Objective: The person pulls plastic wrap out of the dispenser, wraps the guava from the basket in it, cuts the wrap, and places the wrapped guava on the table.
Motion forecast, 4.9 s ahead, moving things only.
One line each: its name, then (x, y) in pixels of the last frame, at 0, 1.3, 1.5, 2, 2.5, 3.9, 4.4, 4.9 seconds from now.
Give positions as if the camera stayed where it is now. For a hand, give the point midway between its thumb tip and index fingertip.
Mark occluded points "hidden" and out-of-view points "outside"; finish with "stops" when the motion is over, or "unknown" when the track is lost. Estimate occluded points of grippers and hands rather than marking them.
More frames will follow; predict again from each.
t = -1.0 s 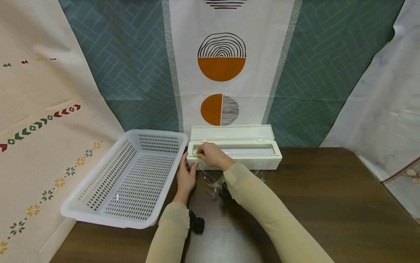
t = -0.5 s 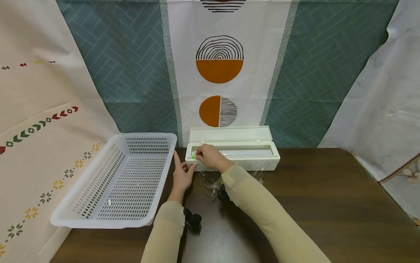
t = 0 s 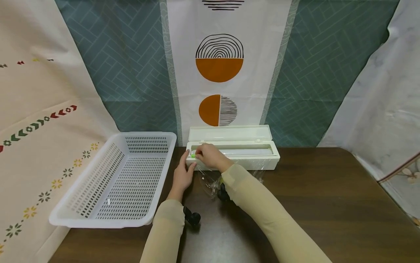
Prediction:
small green slide cutter: (194, 156) (197, 155) (197, 155) (198, 156) (200, 156) stops
right hand: (193, 156) (197, 156) (197, 157) (198, 157) (199, 157) (201, 157) stops

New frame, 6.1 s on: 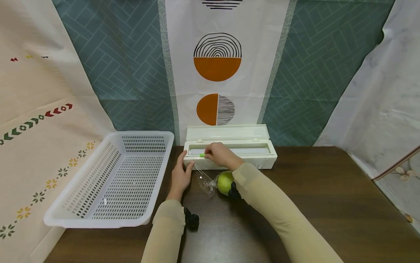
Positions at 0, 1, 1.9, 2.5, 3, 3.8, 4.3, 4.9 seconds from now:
small green slide cutter: (202, 156) (204, 155) (204, 155) (205, 155) (206, 155) (208, 155) stops
right hand: (202, 156) (203, 156) (205, 157) (205, 157) (206, 156) (208, 156) stops

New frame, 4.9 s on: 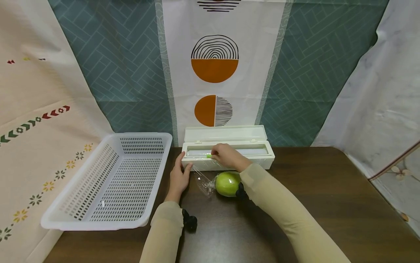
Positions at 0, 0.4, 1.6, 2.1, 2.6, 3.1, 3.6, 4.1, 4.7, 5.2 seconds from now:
small green slide cutter: (209, 156) (210, 156) (213, 156) (214, 156) (215, 156) (216, 156) (217, 156) (219, 156) stops
right hand: (209, 157) (210, 157) (213, 157) (214, 157) (215, 158) (216, 158) (217, 157) (219, 157) stops

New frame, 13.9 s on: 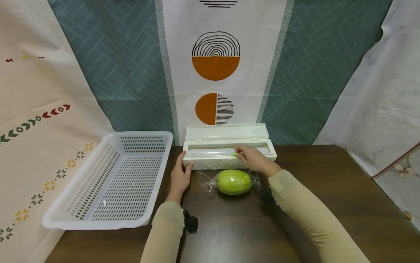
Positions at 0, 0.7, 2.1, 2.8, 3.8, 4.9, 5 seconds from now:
small green slide cutter: (235, 154) (236, 154) (241, 154) (243, 154) (245, 154) stops
right hand: (235, 156) (235, 155) (240, 155) (243, 155) (244, 156) stops

